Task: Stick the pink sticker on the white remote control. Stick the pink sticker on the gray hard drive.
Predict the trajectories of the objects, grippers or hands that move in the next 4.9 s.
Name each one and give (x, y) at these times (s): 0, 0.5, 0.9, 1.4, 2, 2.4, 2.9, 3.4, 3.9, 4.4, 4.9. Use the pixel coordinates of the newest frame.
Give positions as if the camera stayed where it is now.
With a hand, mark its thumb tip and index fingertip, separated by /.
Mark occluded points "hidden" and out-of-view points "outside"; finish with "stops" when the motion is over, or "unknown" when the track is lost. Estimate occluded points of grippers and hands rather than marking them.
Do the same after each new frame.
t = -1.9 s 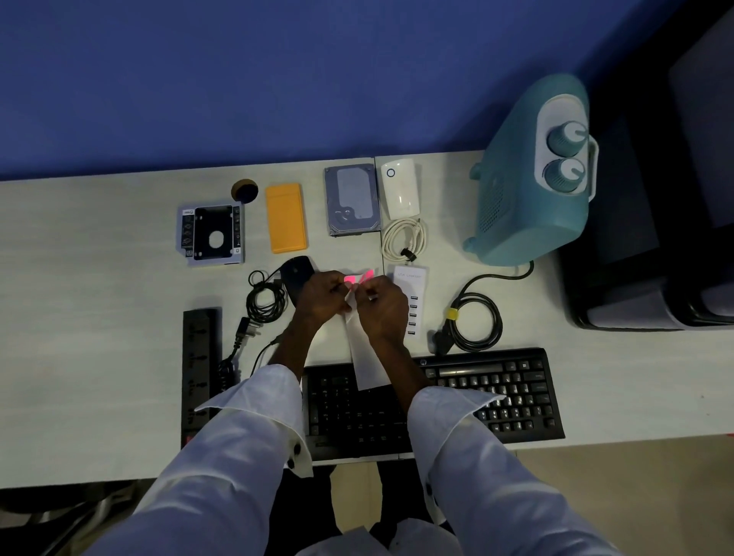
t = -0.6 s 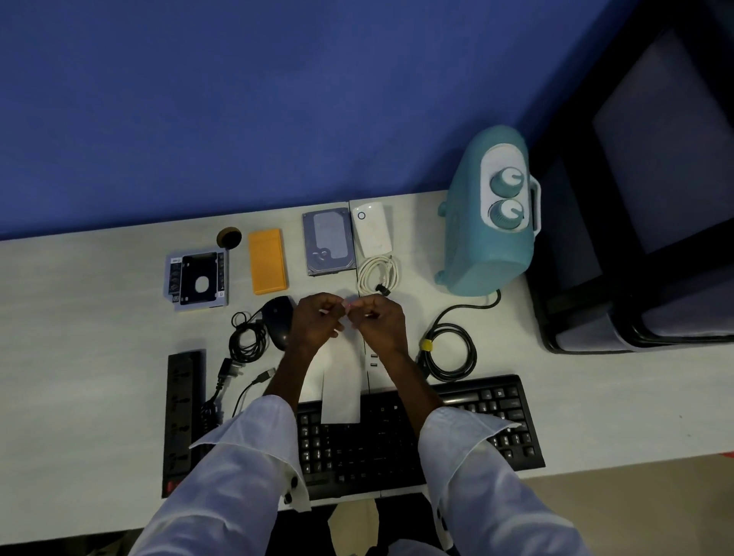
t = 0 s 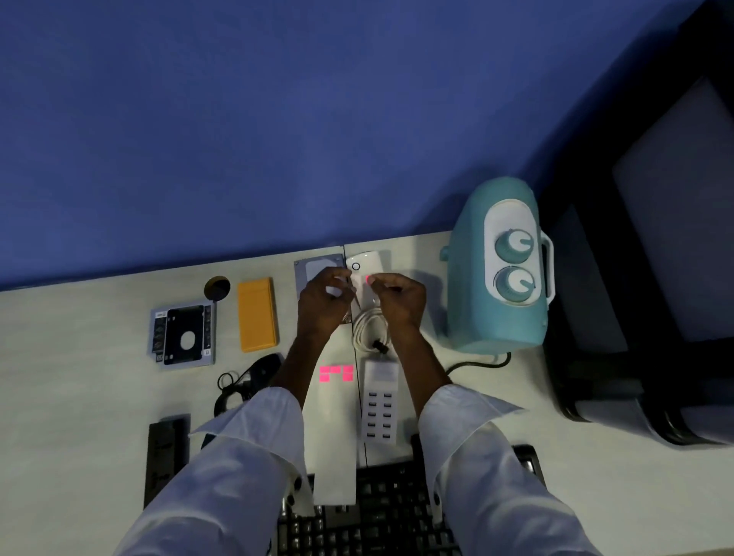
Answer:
pink sticker: (370, 280) (369, 262) stops
left hand: (349, 289)/(346, 276) (368, 269)/(353, 251) (368, 267)/(353, 250) (368, 270)/(352, 251) (326, 380)/(316, 360) (330, 400)/(322, 367) (334, 390)/(321, 366) (317, 385)/(325, 393) (317, 391)/(324, 392) (317, 377)/(320, 381) (298, 381)/(296, 375)
right hand: (368, 283)/(370, 280) (370, 266)/(373, 262) (366, 264)/(383, 261) (367, 263)/(386, 264) (340, 376)/(342, 367) (333, 404)/(337, 393) (335, 409)/(337, 394) (329, 404)/(328, 390) (330, 387)/(331, 391) (326, 387)/(328, 386) (304, 379)/(311, 375)

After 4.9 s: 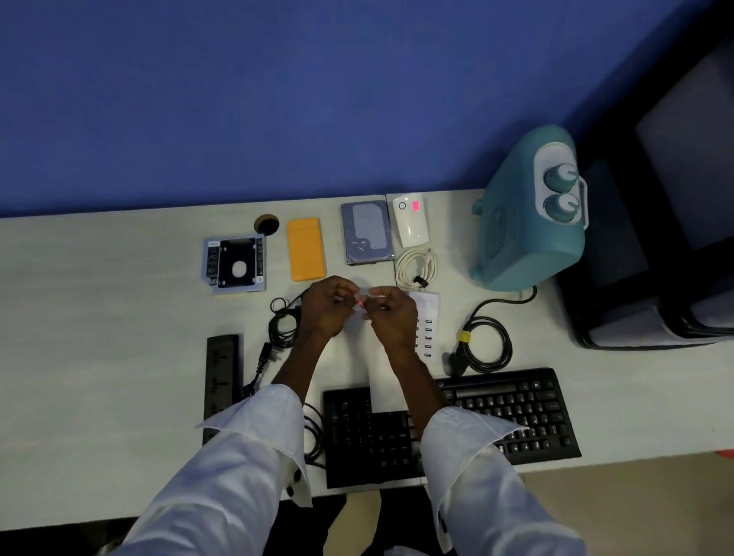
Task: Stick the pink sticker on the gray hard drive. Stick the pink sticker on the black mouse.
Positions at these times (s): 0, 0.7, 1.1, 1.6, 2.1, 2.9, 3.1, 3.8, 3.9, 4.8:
pink sticker: (361, 300) (362, 230) (356, 206) stops
left hand: (357, 297)/(356, 291) (350, 250)/(349, 245) (357, 243)/(357, 238) (360, 242)/(354, 238) (362, 244)/(354, 239) (379, 318)/(372, 291) (381, 318)/(374, 295) (384, 302)/(380, 298) stops
right hand: (361, 296)/(367, 294) (361, 231)/(364, 230) (357, 203)/(365, 207) (359, 200)/(376, 202) (355, 205)/(377, 204) (379, 318)/(388, 315) (381, 318)/(387, 314) (379, 326)/(388, 313) (381, 325)/(390, 312) (391, 310)/(392, 313)

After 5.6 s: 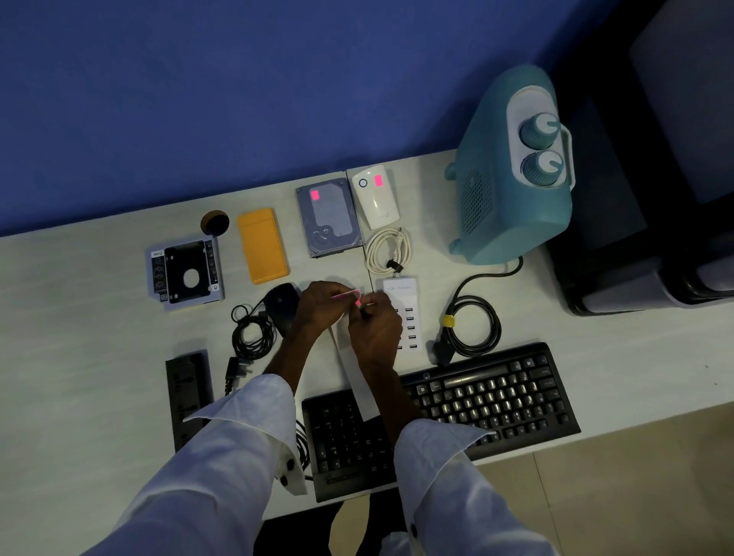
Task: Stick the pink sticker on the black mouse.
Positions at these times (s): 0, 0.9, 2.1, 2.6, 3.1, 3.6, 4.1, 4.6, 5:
white sticker backing sheet: (350, 358) (352, 355) (304, 358) stops
black wired mouse: (281, 306) (281, 306) (281, 306) (283, 309) (254, 305) (249, 316) (254, 317) (260, 318) (278, 300)
pink sticker: hidden (355, 302) (307, 306) (318, 304) (294, 298) (256, 305) (258, 310) (257, 314) hidden
left hand: (356, 292)/(355, 299) (352, 294)/(348, 295) (302, 306)/(308, 308) (318, 315)/(266, 298) (251, 304)/(253, 279) (241, 313)/(266, 294) (240, 314)/(265, 294) (241, 315)/(267, 298) (286, 304)/(268, 279)
right hand: (356, 300)/(363, 303) (355, 302)/(359, 305) (306, 308)/(306, 305) (325, 306)/(319, 304) (299, 298)/(301, 297) (262, 305)/(262, 300) (254, 307)/(268, 293) (253, 304)/(285, 291) (322, 296)/(334, 288)

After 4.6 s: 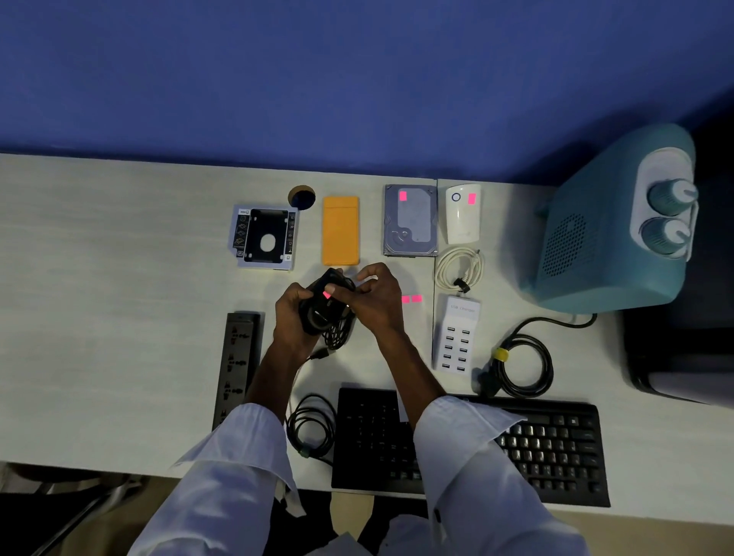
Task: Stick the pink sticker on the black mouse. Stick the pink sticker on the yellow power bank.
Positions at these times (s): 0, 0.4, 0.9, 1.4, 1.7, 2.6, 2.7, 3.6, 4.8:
white sticker backing sheet: (417, 342) (417, 342) (417, 342) (457, 378) (444, 379) (429, 376) (425, 373) (410, 362) (398, 361)
black wired mouse: (326, 299) (345, 287) (347, 302) stops
pink sticker: hidden hidden hidden hidden hidden hidden hidden (406, 292) (365, 236)
left hand: (314, 292)/(338, 282) (355, 294)/(343, 264) (366, 312)/(348, 280) (399, 311)/(392, 287) (410, 310)/(406, 296) (409, 302)/(411, 300) (407, 302)/(411, 302) (401, 283)/(402, 287) (362, 236)/(326, 215)
right hand: (327, 285)/(356, 281) (388, 295)/(401, 290) (411, 313)/(421, 305) (412, 316)/(424, 310) (415, 318)/(426, 310) (420, 310)/(422, 311) (422, 307)/(425, 310) (407, 292)/(409, 293) (370, 239)/(367, 232)

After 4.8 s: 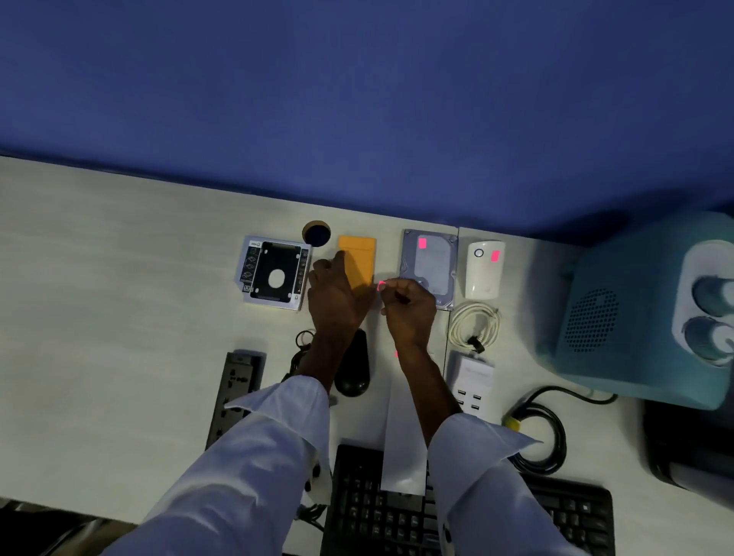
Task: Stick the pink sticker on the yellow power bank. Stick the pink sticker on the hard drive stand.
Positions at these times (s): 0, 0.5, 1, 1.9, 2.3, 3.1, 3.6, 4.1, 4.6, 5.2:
white sticker backing sheet: (405, 422) (405, 422) (405, 422) (405, 422) (405, 422) (408, 426) (406, 427) (406, 426) (410, 391) (410, 391)
yellow power bank: (357, 266) (345, 275) (345, 288) (357, 253) (357, 269) (358, 276) stops
pink sticker: (381, 285) (365, 268) (344, 278) hidden hidden hidden hidden hidden hidden hidden
pink sticker: hidden hidden hidden hidden hidden hidden hidden (421, 363) (397, 344) (333, 305)
left hand: (376, 284)/(341, 257) (336, 270)/(345, 260) (328, 288)/(348, 281) (356, 263)/(346, 247) (377, 286)/(359, 256) (412, 376)/(403, 348) (411, 365)/(406, 354) (413, 362)/(411, 363) (381, 341)/(381, 335) (311, 290)/(253, 260)
right hand: (385, 288)/(383, 282) (370, 269)/(373, 268) (344, 278)/(350, 277) (384, 297)/(396, 302) (425, 366)/(435, 359) (416, 383)/(428, 366) (416, 375)/(431, 363) (422, 366)/(424, 364) (401, 347)/(399, 346) (343, 306)/(338, 305)

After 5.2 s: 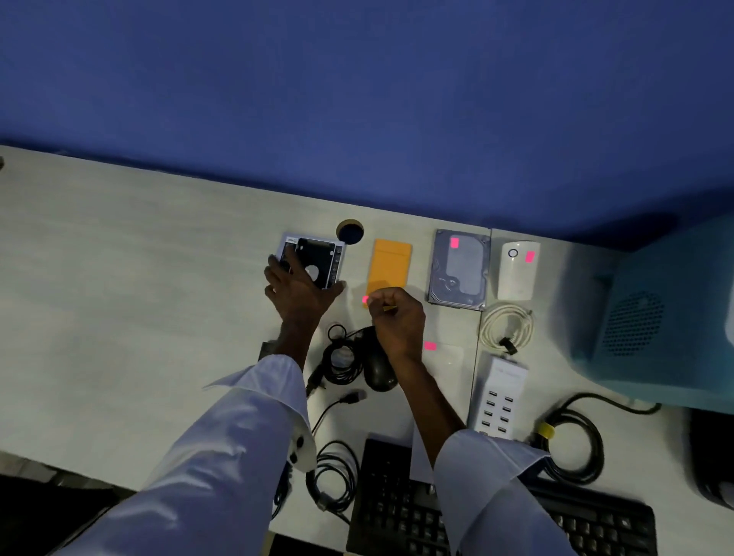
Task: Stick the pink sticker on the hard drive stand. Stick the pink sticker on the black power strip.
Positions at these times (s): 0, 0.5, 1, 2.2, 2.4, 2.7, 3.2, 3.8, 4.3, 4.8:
white sticker backing sheet: (445, 387) (445, 387) (445, 387) (445, 387) (445, 387) (445, 387) (445, 387) (430, 417) stops
black and silver hard drive caddy: (310, 264) (305, 257) (301, 292) (297, 265) (309, 253) (319, 266) (322, 269) (322, 277) stops
pink sticker: (366, 299) (339, 262) (289, 280) (291, 257) hidden hidden hidden hidden hidden hidden
left hand: (343, 285)/(289, 255) (312, 262)/(326, 247) (286, 286)/(311, 281) (290, 249)/(313, 254) (332, 257)/(304, 246) (351, 278)/(303, 249) (359, 281)/(312, 254) (429, 368)/(424, 339) (434, 358)/(432, 342) (434, 359)/(428, 338)
right hand: (375, 301)/(370, 300) (348, 267)/(346, 264) (298, 280)/(295, 277) (319, 274)/(347, 283) (352, 290)/(366, 294) (385, 298)/(393, 297) (434, 329)/(441, 324) (436, 371)/(448, 358) (437, 367)/(451, 350) (429, 356)/(442, 345)

